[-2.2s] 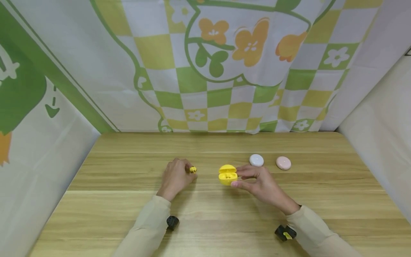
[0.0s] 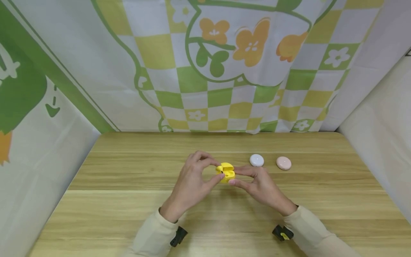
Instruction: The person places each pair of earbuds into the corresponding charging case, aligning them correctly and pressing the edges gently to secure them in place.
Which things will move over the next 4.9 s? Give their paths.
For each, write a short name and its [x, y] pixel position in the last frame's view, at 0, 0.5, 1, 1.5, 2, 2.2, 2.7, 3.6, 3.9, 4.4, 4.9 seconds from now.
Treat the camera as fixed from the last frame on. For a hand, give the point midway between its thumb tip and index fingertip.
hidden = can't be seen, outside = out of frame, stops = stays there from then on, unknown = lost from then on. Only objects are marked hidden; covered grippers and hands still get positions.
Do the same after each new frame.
yellow earbud: [192, 168] [192, 168] [192, 168] [192, 168] [192, 168] [192, 168] [194, 169] [196, 172] [197, 172] [197, 171] [202, 165]
left hand: [217, 171] [217, 171] [214, 169] [192, 165] [190, 167] [190, 166] [190, 169] [193, 169] [193, 172] [194, 172] [198, 166]

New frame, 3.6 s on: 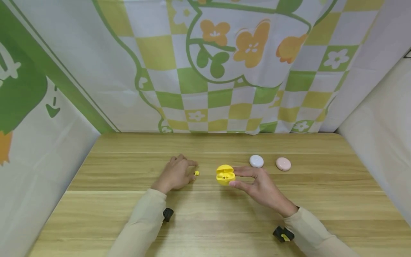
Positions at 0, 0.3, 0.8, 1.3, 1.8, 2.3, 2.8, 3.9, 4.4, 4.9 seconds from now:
yellow earbud: [196, 173] [197, 173] [197, 171] [202, 165] [213, 164] [224, 170] [225, 170] [226, 174] stops
left hand: [192, 170] [193, 173] [194, 173] [198, 166] [209, 167] [220, 173] [220, 172] [218, 170] [211, 162] [213, 167]

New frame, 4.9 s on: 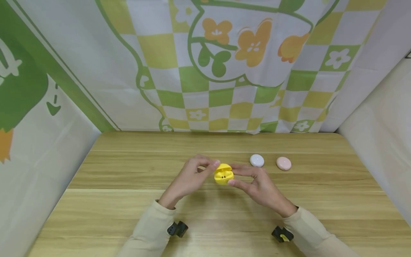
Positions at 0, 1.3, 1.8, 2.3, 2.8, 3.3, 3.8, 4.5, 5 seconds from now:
left hand: [213, 166] [216, 172] [215, 172] [215, 174] [216, 175] [216, 174] [211, 169] stops
right hand: [221, 177] [222, 173] [220, 174] [217, 176] [218, 175] [218, 175] [221, 170] [219, 167] [219, 167]

